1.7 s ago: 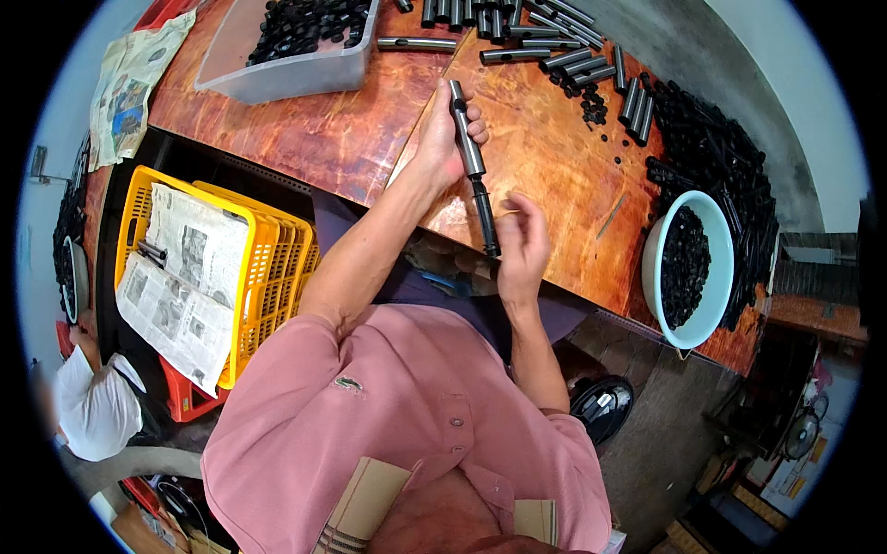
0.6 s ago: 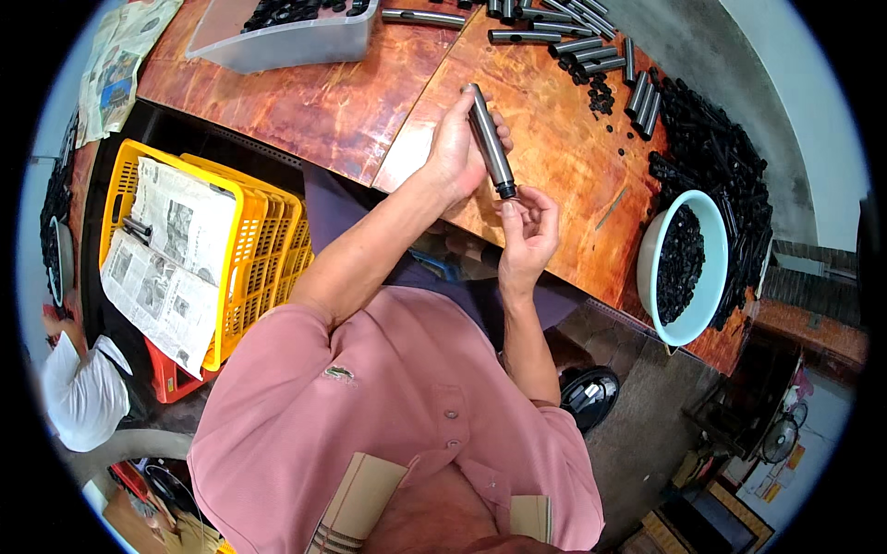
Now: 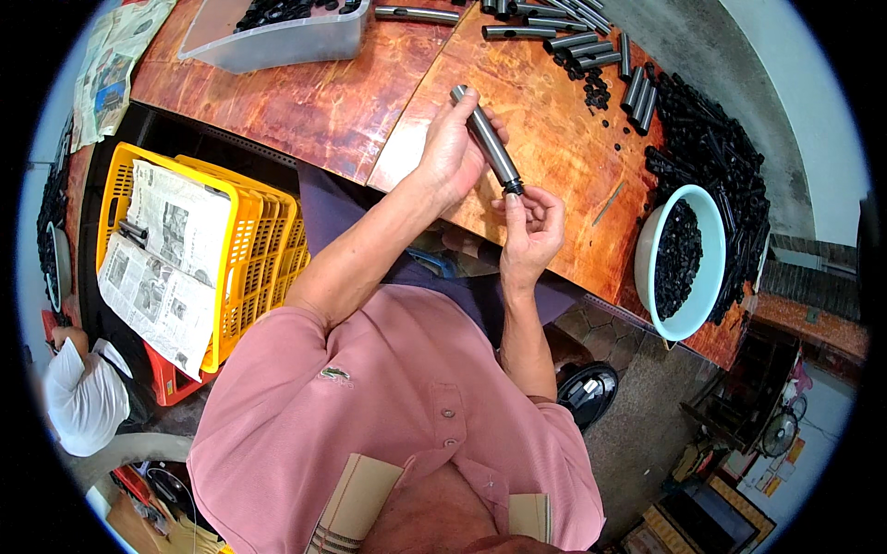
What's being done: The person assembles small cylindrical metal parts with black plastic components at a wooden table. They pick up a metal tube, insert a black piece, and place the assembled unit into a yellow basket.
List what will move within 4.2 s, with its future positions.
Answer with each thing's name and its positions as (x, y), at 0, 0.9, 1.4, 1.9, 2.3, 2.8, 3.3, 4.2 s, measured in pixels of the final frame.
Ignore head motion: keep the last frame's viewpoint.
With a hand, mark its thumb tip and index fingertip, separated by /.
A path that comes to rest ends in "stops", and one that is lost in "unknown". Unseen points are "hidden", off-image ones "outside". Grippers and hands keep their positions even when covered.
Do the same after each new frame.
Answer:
left hand: (470, 90)/(477, 100) (466, 86)/(475, 101) (458, 84)/(472, 98) (459, 77)/(478, 90) (454, 75)/(473, 89) (460, 78)/(476, 95) stops
right hand: (511, 195)/(524, 189) (505, 194)/(523, 190) (503, 192)/(525, 184) (511, 183)/(533, 172) (511, 182)/(536, 166) (511, 183)/(538, 165) (509, 191)/(534, 174) (505, 198)/(529, 182)

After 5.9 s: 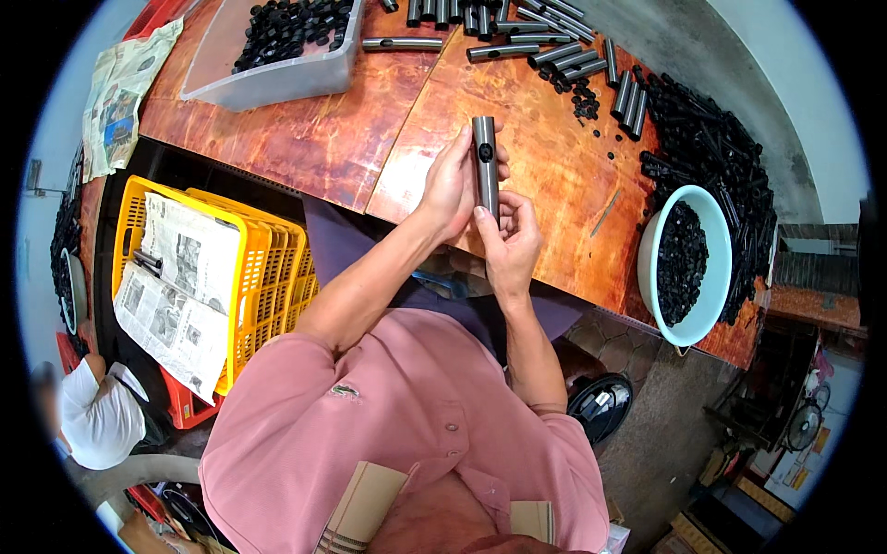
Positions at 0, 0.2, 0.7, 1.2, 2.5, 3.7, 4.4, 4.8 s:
metal tube with side hole: (486, 169) (487, 170) (482, 172) (501, 132) (520, 108) (494, 102) (460, 112) (460, 111)
black plastic end cap: hidden hidden hidden hidden hidden (297, 3) (437, 64) (438, 65)
left hand: (461, 123)/(499, 126) (465, 129)/(498, 127) (492, 165)/(493, 146) (527, 139)/(510, 140) (265, 69)/(261, 57) (296, 11)/(292, 5) (443, 65)/(436, 54) (440, 63)/(437, 58)
right hand: (478, 209)/(493, 196) (478, 209)/(494, 195) (474, 212)/(489, 196) (489, 160)/(497, 138) (498, 132)/(509, 119) (479, 130)/(495, 114) (462, 145)/(476, 122) (459, 144)/(477, 121)

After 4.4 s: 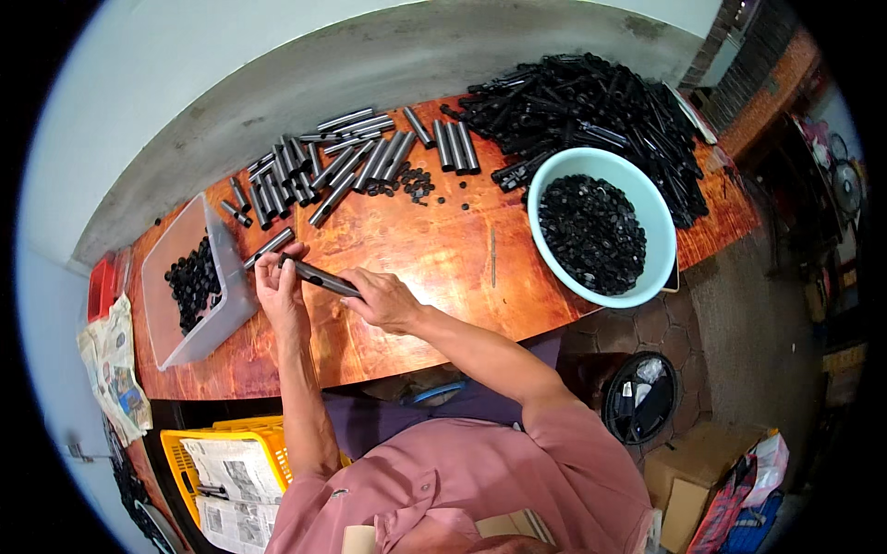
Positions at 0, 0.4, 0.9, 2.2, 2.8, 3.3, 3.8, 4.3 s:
metal tube with side hole: (326, 280) (325, 279) (347, 276) (358, 275) (351, 278) (357, 278) (359, 276) (357, 260)
left hand: (288, 260)/(279, 256) (285, 261)/(282, 257) (303, 259)/(310, 251) (319, 251)/(327, 248) (315, 260)/(323, 255) (316, 253)/(333, 246) (323, 252)/(341, 242) (316, 243)/(343, 237)
right hand: (348, 300)/(345, 275) (345, 300)/(345, 274) (357, 292)/(363, 271) (365, 287)/(369, 270) (365, 287)/(365, 284) (360, 290)/(367, 273) (366, 287)/(371, 280) (363, 272)/(368, 271)

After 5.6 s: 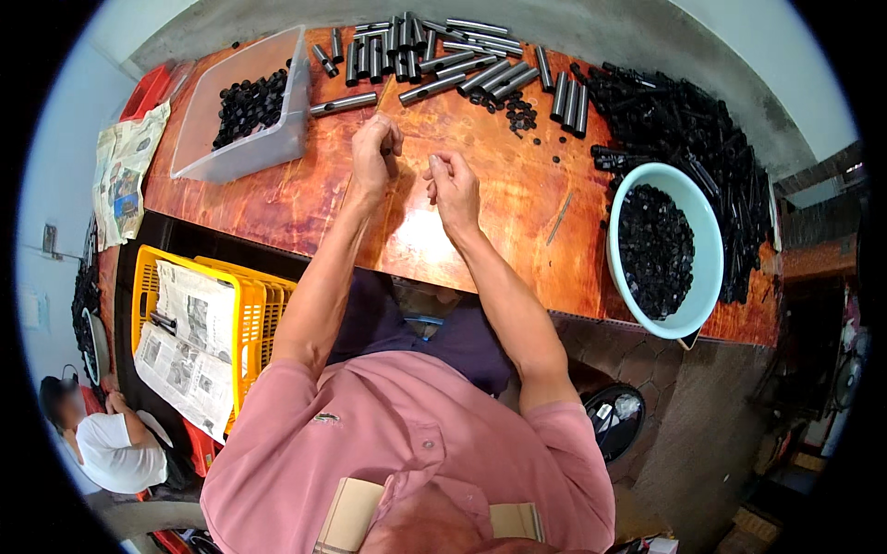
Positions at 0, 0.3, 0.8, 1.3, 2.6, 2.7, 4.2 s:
metal tube with side hole: hidden (383, 140) (424, 148) (448, 135) (469, 134) stops
left hand: (382, 119)/(393, 140) (382, 114)/(390, 132) (418, 111)/(431, 118) (437, 107)/(457, 105) (469, 106)/(475, 110) stops
right hand: (433, 159)/(431, 160) (432, 161)/(429, 164) (462, 151)/(457, 152) (517, 119)/(520, 113) (509, 142)/(515, 136) (504, 145)/(510, 137) (497, 150)/(504, 143)

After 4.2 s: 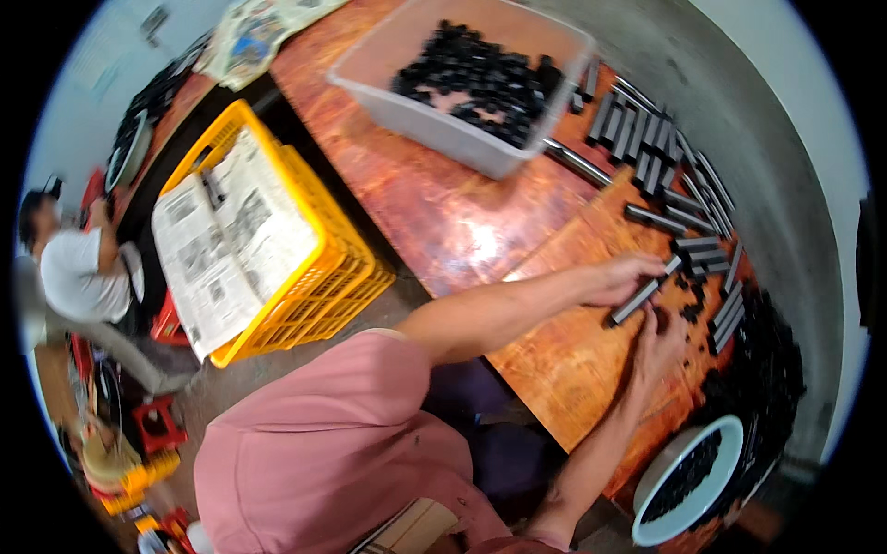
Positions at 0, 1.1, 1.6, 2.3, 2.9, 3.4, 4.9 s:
metal tube with side hole: (646, 291) (640, 292) (642, 304) (643, 315) (637, 299) (635, 324) (621, 332)
small black oval button: hidden (651, 313) (670, 312) (662, 306) hidden hidden hidden
left hand: (663, 267)/(666, 277) (655, 273)/(666, 273) (658, 285)/(669, 284) (664, 296)/(671, 294) (659, 277)/(668, 280) (663, 316)/(667, 314) (655, 321)/(654, 328)
right hand: (653, 312)/(661, 309) (649, 318)/(657, 311) (661, 318)/(677, 313) (655, 310)/(668, 305) (648, 311)/(673, 303) (672, 317)/(681, 307) (672, 311)/(659, 312)

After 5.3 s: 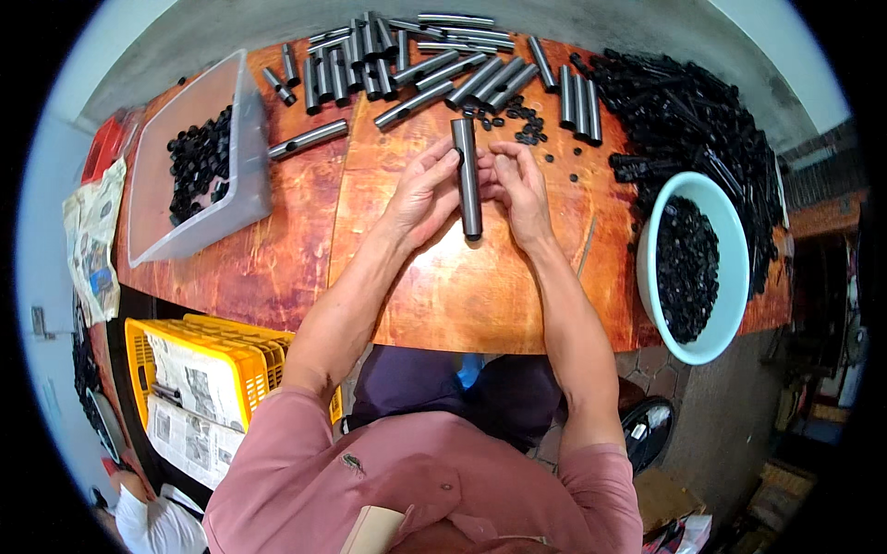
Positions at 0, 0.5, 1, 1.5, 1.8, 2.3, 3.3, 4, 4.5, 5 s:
metal tube with side hole: (467, 177) (474, 167) (473, 172) (469, 172) (469, 172) (469, 174) (477, 176) (468, 177) (462, 184) (468, 196)
left hand: (458, 149)/(474, 138) (457, 157)/(455, 129) (459, 147)/(464, 136) (457, 146)/(462, 138) (457, 149)/(463, 137) (462, 150)/(463, 137) (466, 162)/(461, 129) (468, 152)/(477, 144) (464, 151)/(478, 144) (484, 170)/(498, 158)
right hand: (499, 155)/(489, 149) (487, 166)/(478, 168) (478, 168)/(471, 174) (473, 168)/(468, 173) (474, 167)/(467, 175) (474, 166)/(467, 176) (485, 165)/(474, 177) (478, 169)/(468, 163) (511, 153)/(507, 149) (501, 157)/(500, 145)

